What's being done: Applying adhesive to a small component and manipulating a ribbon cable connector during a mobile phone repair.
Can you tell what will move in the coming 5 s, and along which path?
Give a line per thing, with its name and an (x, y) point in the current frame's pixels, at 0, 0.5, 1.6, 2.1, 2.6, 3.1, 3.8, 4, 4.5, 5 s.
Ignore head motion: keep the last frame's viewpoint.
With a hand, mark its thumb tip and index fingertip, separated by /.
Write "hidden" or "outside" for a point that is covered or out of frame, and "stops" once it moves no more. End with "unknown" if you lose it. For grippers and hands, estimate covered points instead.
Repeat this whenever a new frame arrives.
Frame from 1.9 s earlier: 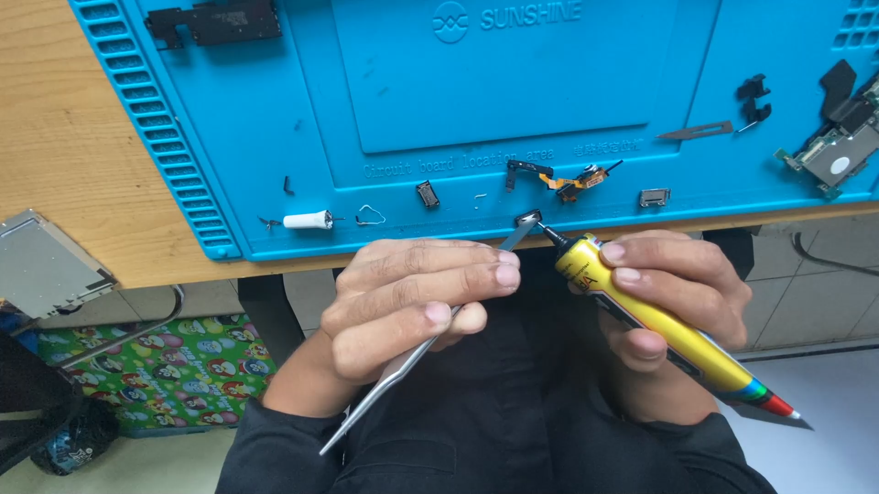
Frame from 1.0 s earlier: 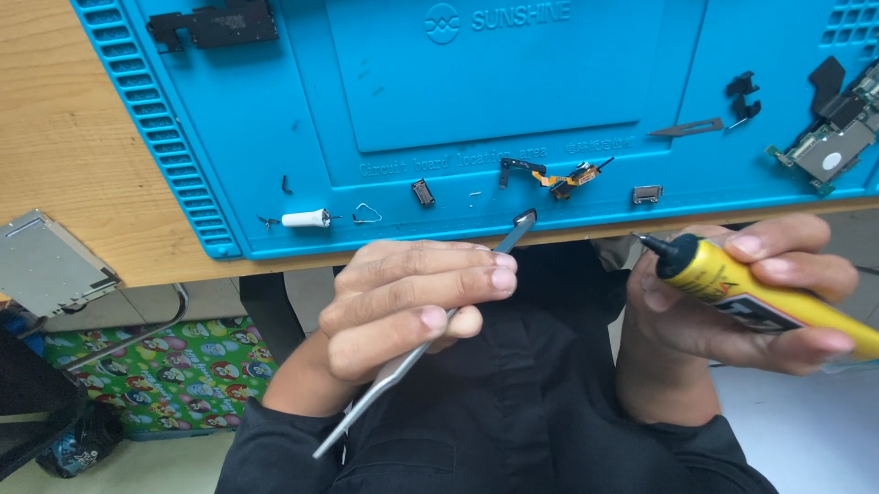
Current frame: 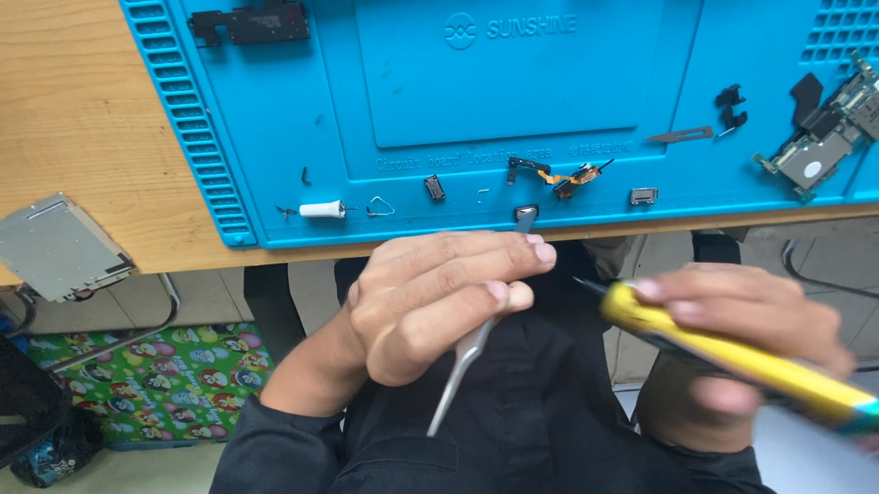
yellow T-7000 glue tube: (735, 357) (736, 381) (649, 293) (641, 291) (636, 289) (639, 291) (645, 283) (630, 284) (638, 287) (643, 287)
white glue cap: (321, 210) (321, 210) (332, 208) (452, 303) (462, 294) (463, 295) (474, 288) (491, 292) (492, 288) (503, 288)
metal tweezers: (477, 336) (553, 316) (699, 238) (701, 222) (703, 221) (707, 223) (712, 210) (695, 236) (706, 242) (720, 240)
small black speaker component: (526, 213) hidden (509, 224) stops
left hand: (519, 296)/(509, 284) (562, 308)/(545, 275) (328, 208)/(307, 202) (456, 327)/(440, 304) (473, 315)/(462, 293) (475, 317)/(460, 294) (481, 316)/(468, 286) (502, 321)/(491, 286) (472, 320)/(454, 308) (483, 315)/(473, 296)
right hand: (698, 393)/(669, 311) (676, 456)/(627, 364) (601, 316)/(578, 259) (614, 299)/(599, 241) (612, 300)/(598, 243) (611, 300)/(596, 244) (614, 292)/(606, 235) (596, 301)/(581, 248) stops

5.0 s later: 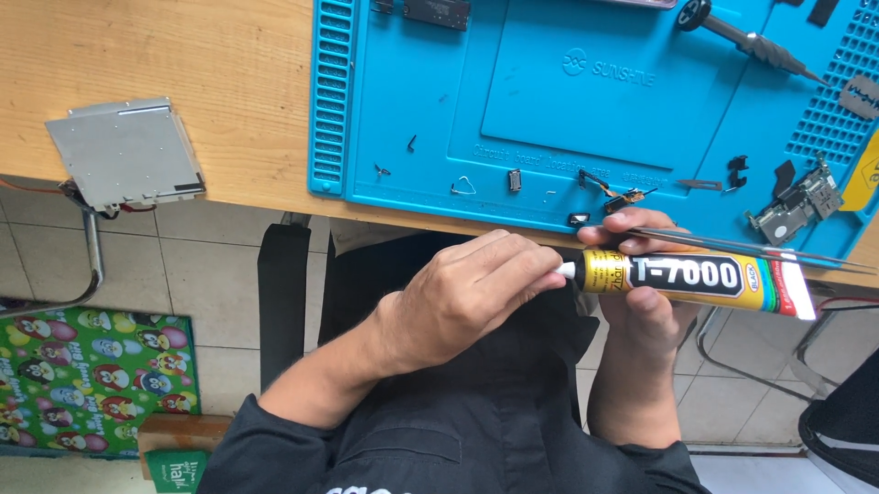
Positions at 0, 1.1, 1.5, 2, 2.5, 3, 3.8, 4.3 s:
yellow T-7000 glue tube: (691, 277) (371, 60) stops
white glue cap: (564, 270) (240, 40) stops
metal tweezers: (749, 250) (778, 403) (770, 431) (813, 471) (799, 459) (782, 445) (775, 444) (770, 446)
small black speaker component: (578, 218) (642, 323) (638, 338) (579, 325) (585, 370) (648, 388) (661, 384) (664, 399)
left hand: (561, 281)/(553, 265) (596, 331)/(600, 298) (630, 368)/(637, 322) (567, 344)/(592, 312) (567, 376)/(605, 359) (631, 400)/(668, 371) (643, 401)/(679, 367) (643, 421)/(682, 380)
right hand: (638, 292)/(627, 250) outside/(780, 441) outside/(761, 462) outside (778, 483)/(777, 476) (810, 473)/(799, 434) (786, 465)/(766, 439) (778, 463)/(759, 440)

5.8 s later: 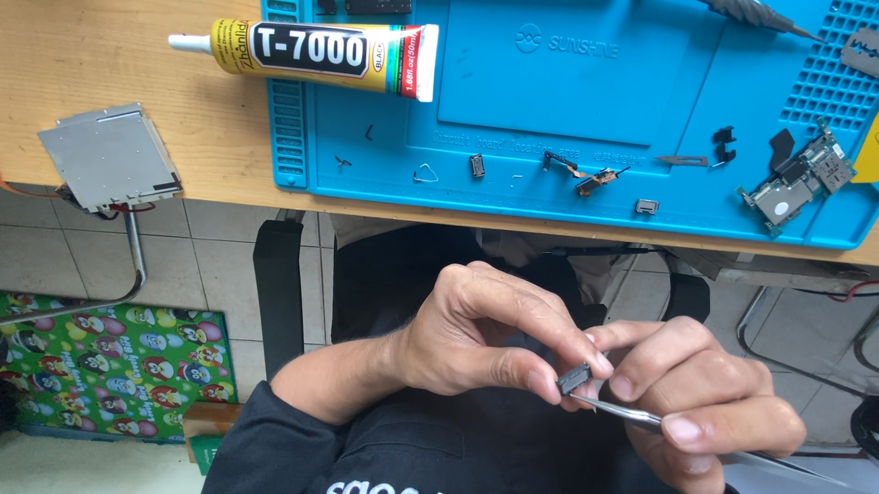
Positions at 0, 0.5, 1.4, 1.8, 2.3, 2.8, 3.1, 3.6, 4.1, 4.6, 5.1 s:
metal tweezers: (700, 436) (699, 436) (720, 438) (743, 399) (591, 406) (574, 408) (574, 408) (574, 405) (575, 402) (576, 401) (770, 419)
small black speaker component: (574, 379) (574, 376) (550, 336) (558, 360) (546, 357) (542, 364) (544, 369) (548, 369) (545, 368) (546, 370) (508, 321)
left hand: (555, 398)/(593, 358) (555, 395)/(595, 359) (531, 347)/(579, 324) (547, 382)/(577, 330) (534, 376)/(556, 327) (537, 384)/(549, 330) (542, 389)/(552, 336) (544, 388)/(552, 333) (545, 389)/(552, 334) (545, 391)/(548, 335) (503, 339)/(526, 291)
right hand: (703, 458)/(683, 433) (698, 451)/(677, 430) (724, 457)/(717, 429) (646, 429)/(630, 416) (589, 425)/(599, 427) (558, 394)/(559, 418) (561, 392)/(558, 421) (559, 390)/(556, 418) (559, 389)/(559, 414) (560, 390)/(557, 415) (757, 410)/(784, 367)

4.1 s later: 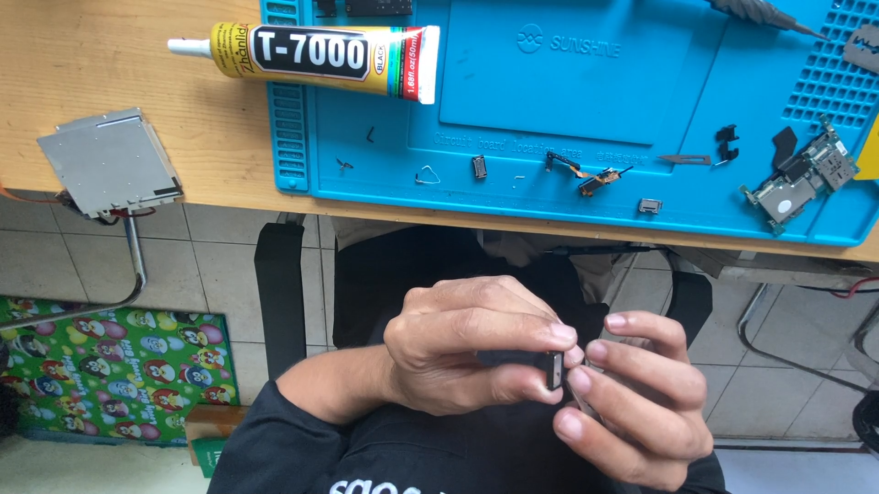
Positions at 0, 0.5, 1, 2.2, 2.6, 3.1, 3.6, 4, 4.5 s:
metal tweezers: (588, 405) (588, 404) (779, 419) hidden outside stops
small black speaker component: (555, 370) (555, 372) (517, 323) (544, 222) (533, 234) (559, 295) (569, 330) (615, 352) (609, 349)
small silver rectangular component: (650, 206) (650, 206) (650, 206) (650, 206) (648, 207) (730, 316) (739, 354) (624, 316) (609, 323)
left hand: (555, 391)/(562, 336) (554, 393)/(557, 337) (513, 342)/(534, 292) (540, 231)/(548, 204) (536, 243)/(539, 216) (562, 300)/(571, 275) (570, 332)/(570, 303) (613, 355)/(609, 327) (605, 359)/(615, 324)
right hand: (567, 390)/(567, 416) (568, 391)/(565, 416) (766, 409)/(792, 366) unknown

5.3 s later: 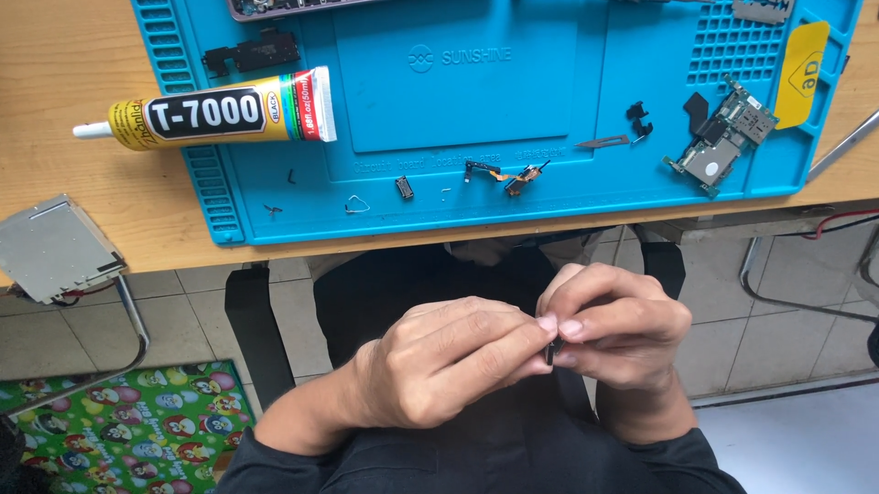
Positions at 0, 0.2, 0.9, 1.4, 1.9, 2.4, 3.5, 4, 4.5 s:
small black speaker component: (549, 353) (549, 346) (543, 341) (543, 347) (537, 348) (532, 342) (582, 378) (572, 441) (564, 442)
small silver rectangular component: (556, 344) (554, 340) (548, 333) (547, 338) (540, 341) (534, 335) (608, 429) (579, 459) (562, 453)
left hand: (545, 362)/(545, 328) (544, 352)/(540, 323) (542, 347)/(539, 316) (538, 357)/(540, 324) (536, 351)/(533, 320) (534, 348)/(521, 316) (557, 406)/(572, 395) (549, 457)/(550, 453) (545, 476)/(538, 474)
right hand: (552, 360)/(561, 334) (550, 354)/(561, 331) (544, 353)/(552, 327) (543, 361)/(552, 338) (536, 362)/(543, 340) (537, 357)/(535, 334) (585, 371)/(560, 353) (575, 439)/(566, 411) (569, 447)/(562, 417)

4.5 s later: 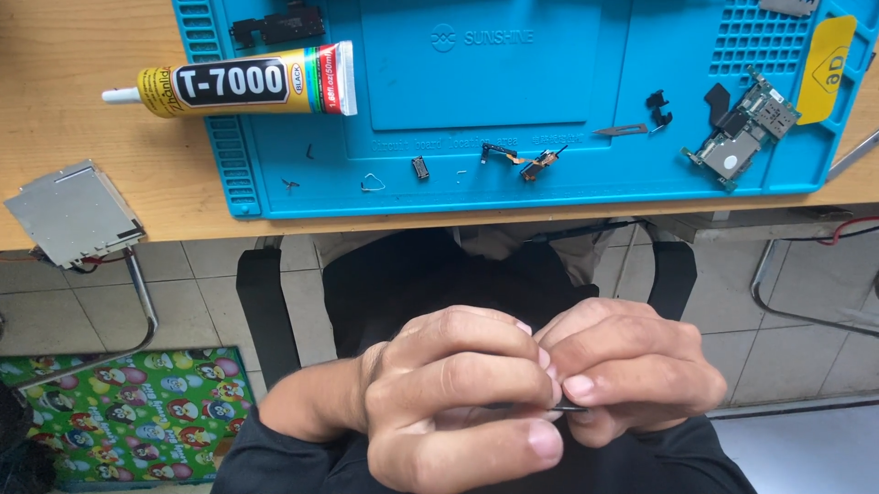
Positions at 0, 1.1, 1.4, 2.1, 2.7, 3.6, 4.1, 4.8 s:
small black speaker component: (570, 408) (573, 399) (574, 394) (569, 365) (567, 377) (573, 394) (582, 368) (576, 325)
small silver rectangular component: (570, 406) (573, 398) (574, 392) (569, 364) (567, 376) (573, 394) (582, 368) (576, 325)
left hand: (550, 436)/(544, 431) (541, 425)/(542, 391) (549, 409)/(543, 382) (546, 389)/(548, 393) (551, 395)/(543, 395) (551, 404)/(546, 399) (571, 423)/(595, 447) (565, 358)/(576, 361)
right hand: (574, 417)/(569, 388) (573, 401)/(566, 381) (573, 391)/(566, 377) (577, 369)/(563, 354) (580, 382)/(577, 358) (575, 399)/(572, 368) (581, 369)/(559, 363) (578, 331)/(558, 315)

